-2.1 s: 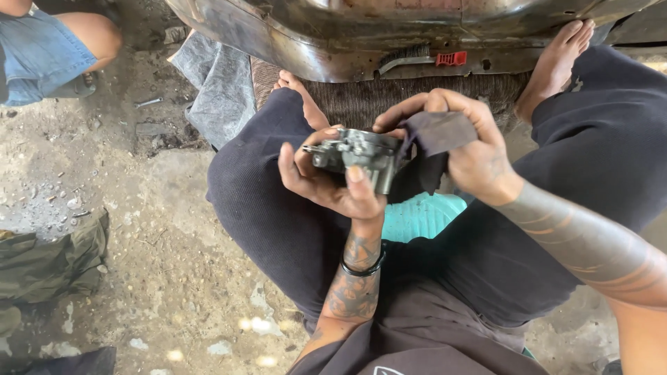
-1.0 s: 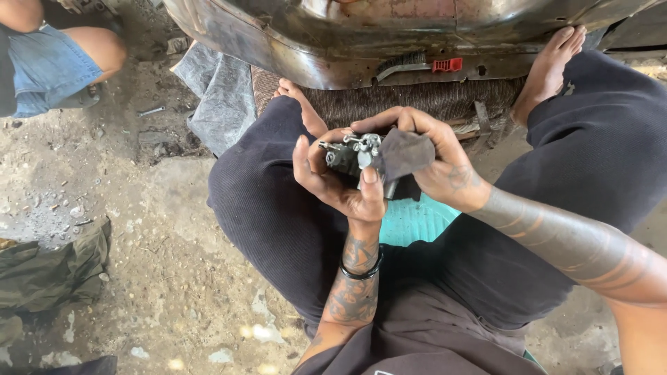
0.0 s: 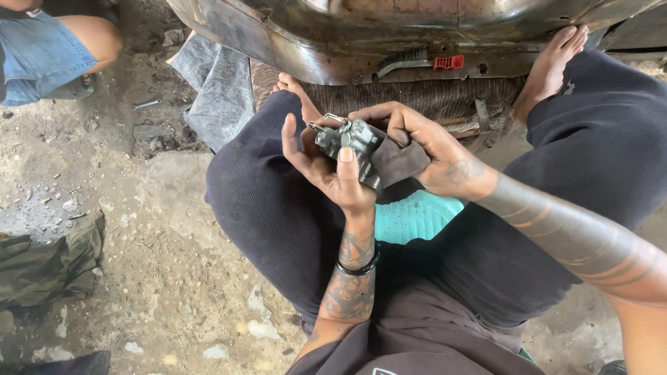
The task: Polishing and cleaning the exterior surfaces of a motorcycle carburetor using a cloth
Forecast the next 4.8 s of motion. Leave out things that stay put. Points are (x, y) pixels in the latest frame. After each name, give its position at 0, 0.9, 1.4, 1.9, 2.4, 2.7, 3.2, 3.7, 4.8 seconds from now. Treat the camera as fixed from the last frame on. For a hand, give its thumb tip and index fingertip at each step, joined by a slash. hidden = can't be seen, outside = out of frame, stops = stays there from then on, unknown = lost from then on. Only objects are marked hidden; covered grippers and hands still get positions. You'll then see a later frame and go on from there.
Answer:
grey metal carburetor: (352, 146) (350, 143) (347, 141) (356, 136) (385, 139) (383, 140) (389, 145) (389, 148) (373, 144)
dark grey cloth: (399, 161) (395, 151) (394, 149) (399, 136) (428, 157) (424, 155) (424, 131) (413, 128) (420, 146)
left hand: (346, 154)/(294, 119) (352, 148)/(296, 122) (350, 147)/(295, 120) (367, 133)/(313, 104) (389, 136)/(345, 89) (360, 123)/(370, 103) (360, 128)/(378, 121) (367, 130)/(380, 118) (346, 144)/(359, 128)
right hand: (387, 156)/(401, 145) (393, 146)/(405, 128) (386, 150)/(383, 108) (391, 135)/(384, 103) (406, 106)/(398, 98) (415, 108)/(401, 99) (416, 122)/(409, 88) (425, 133)/(412, 89) (411, 164)/(391, 90)

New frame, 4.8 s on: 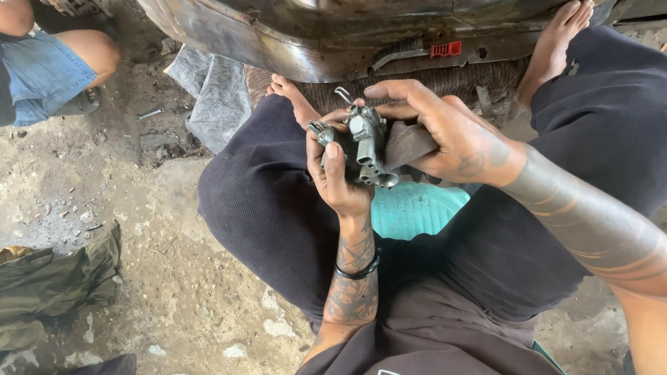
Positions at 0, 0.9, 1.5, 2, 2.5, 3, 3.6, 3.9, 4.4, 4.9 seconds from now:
grey metal carburetor: (361, 146) (340, 149) (345, 151) (323, 159) (334, 156) (344, 154) (349, 148) (344, 150) (339, 149) (348, 149)
dark grey cloth: (409, 145) (402, 150) (396, 157) (385, 104) (389, 141) (404, 155) (404, 147) (402, 152) (419, 129) (410, 151)
left hand: (332, 148)/(346, 129) (305, 156)/(319, 127) (312, 158)/(330, 129) (279, 161)/(288, 128) (295, 165)/(307, 141) (307, 157)/(318, 136) (313, 146)/(328, 129) (310, 144)/(326, 133) (298, 146)/(317, 126) (311, 149)/(325, 135)
right hand: (402, 163)/(374, 89) (391, 155)/(374, 100) (382, 164)/(400, 126) (395, 114)/(391, 104) (387, 150)/(384, 133) (395, 160)/(382, 133) (393, 159)/(378, 115) (392, 156)/(367, 107) (411, 137)/(408, 121) (398, 158)/(392, 137)

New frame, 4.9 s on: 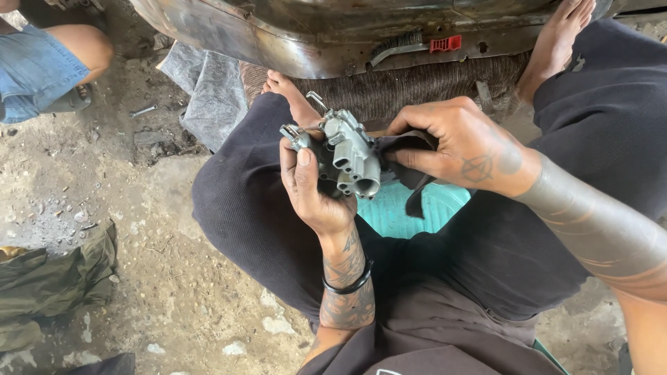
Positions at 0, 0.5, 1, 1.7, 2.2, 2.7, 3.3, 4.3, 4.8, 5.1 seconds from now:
grey metal carburetor: (344, 154) (359, 154) (342, 154) (326, 153) (324, 145) (321, 141) (341, 138) (342, 163) (342, 156) (346, 153)
dark grey cloth: (409, 154) (415, 162) (433, 141) (392, 170) (377, 159) (391, 151) (394, 153) (407, 140) (397, 164) (397, 162)
left hand: (306, 154)/(320, 140) (321, 143)/(340, 127) (300, 149)/(319, 128) (279, 153)/(303, 118) (278, 152)/(299, 127) (275, 149)/(296, 126) (302, 138)/(320, 115) (320, 132)/(344, 107) (311, 134)/(334, 96) (291, 146)/(308, 85)
right hand: (397, 161)/(390, 140) (412, 178)/(395, 134) (421, 144)/(416, 128) (403, 169)/(385, 159) (393, 153)/(370, 143) (407, 137)/(386, 124) (419, 155)/(388, 143) (400, 130)/(406, 117) (385, 166)/(378, 147) (377, 155)/(372, 140)

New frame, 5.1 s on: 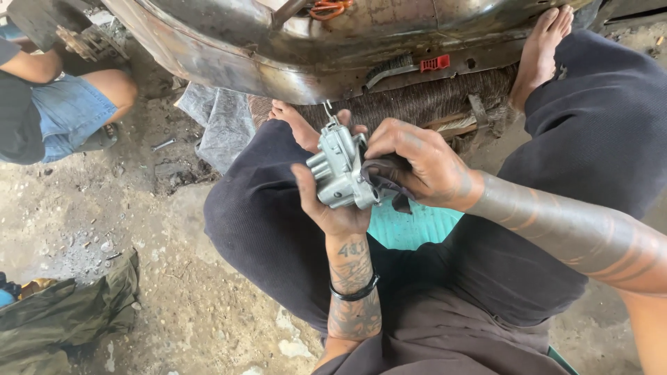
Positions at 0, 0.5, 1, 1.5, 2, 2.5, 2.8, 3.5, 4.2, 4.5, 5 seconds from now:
grey metal carburetor: (342, 169) (346, 164) (372, 167) (373, 184) (376, 198) (371, 194) (376, 190) (368, 190) (373, 188) stops
dark grey cloth: (388, 175) (406, 128) (411, 102) (419, 113) (411, 178) (402, 176) (399, 163) (400, 163) (401, 159) (407, 125) (407, 128)
left hand: (290, 164)/(305, 109) (311, 157)/(351, 124) (333, 148)/(367, 126) (334, 173)/(369, 149) (344, 172)/(384, 161) (339, 157)/(376, 151) (346, 155)/(379, 142) (338, 156)/(368, 148) (338, 154)/(374, 148) (339, 152)/(383, 145) (347, 162)/(386, 150)
right hand: (369, 169)/(364, 156) (385, 118)/(397, 110) (404, 92)/(414, 86) (403, 100)/(422, 92) (399, 174)/(385, 142) (377, 162)/(377, 148) (383, 147)/(376, 136) (379, 157)/(370, 138) (380, 157)/(369, 136) (390, 118)/(379, 134) (389, 123)/(378, 133)

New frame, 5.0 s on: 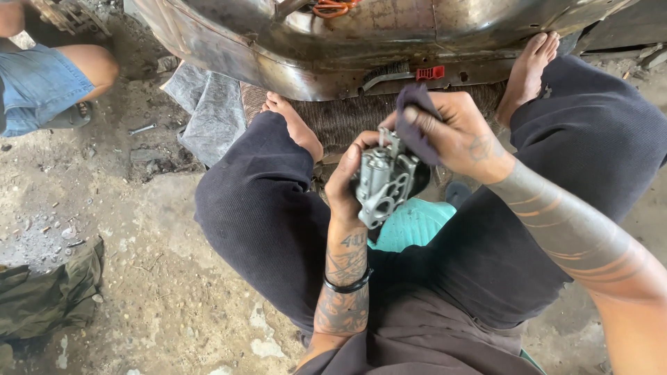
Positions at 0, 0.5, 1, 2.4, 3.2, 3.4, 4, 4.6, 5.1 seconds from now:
grey metal carburetor: (384, 179) (368, 179) (379, 191) (393, 175) (384, 183) (387, 181) (380, 183) (385, 185) (371, 183)
dark grey cloth: (417, 123) (407, 162) (433, 173) (433, 125) (437, 169) (441, 167) (438, 168) (428, 159) (433, 169)
left hand: (356, 152)/(394, 144) (330, 149)/(374, 142) (356, 152)/(384, 156) (362, 133)/(397, 132) (357, 145)/(385, 134) (358, 145)/(391, 136) (359, 145)/(392, 136) (357, 147)/(387, 135) (347, 144)/(376, 140)
right hand: (400, 116)/(388, 126) (388, 138)/(375, 115) (399, 172)/(386, 157) (409, 103)/(389, 133) (417, 165)/(381, 138) (419, 157)/(390, 136) (424, 172)/(389, 147) (406, 164)/(389, 143) (420, 169)/(381, 130)

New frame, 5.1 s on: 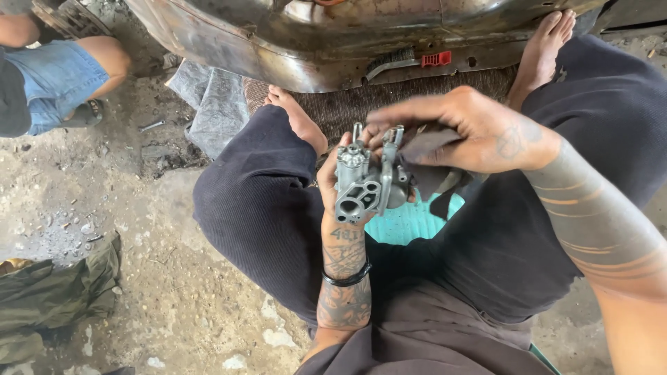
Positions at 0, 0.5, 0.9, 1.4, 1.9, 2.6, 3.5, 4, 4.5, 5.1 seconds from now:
grey metal carburetor: (370, 177) (379, 179) (353, 169) (346, 168) (336, 163) (338, 171) (348, 167) (351, 164) (347, 168) (348, 169)
dark grey cloth: (432, 161) (424, 152) (447, 97) (390, 178) (381, 172) (409, 182) (390, 172) (406, 193) (394, 192) (398, 193)
left hand: (344, 137)/(374, 132) (351, 142)/(378, 124) (322, 145)/(358, 123) (311, 147)/(346, 124) (305, 146)/(335, 129) (300, 147)/(332, 119) (311, 144)/(340, 126) (315, 144)/(337, 122) (314, 142)/(341, 119) (309, 146)/(337, 127)
right hand: (419, 162)/(377, 122) (424, 151)/(409, 138) (436, 91)/(439, 80) (396, 176)/(380, 156) (403, 178)/(368, 144) (411, 161)/(400, 148) (402, 153)/(390, 148) (394, 155)/(387, 146) (389, 160)/(379, 151) (398, 161)/(383, 154)

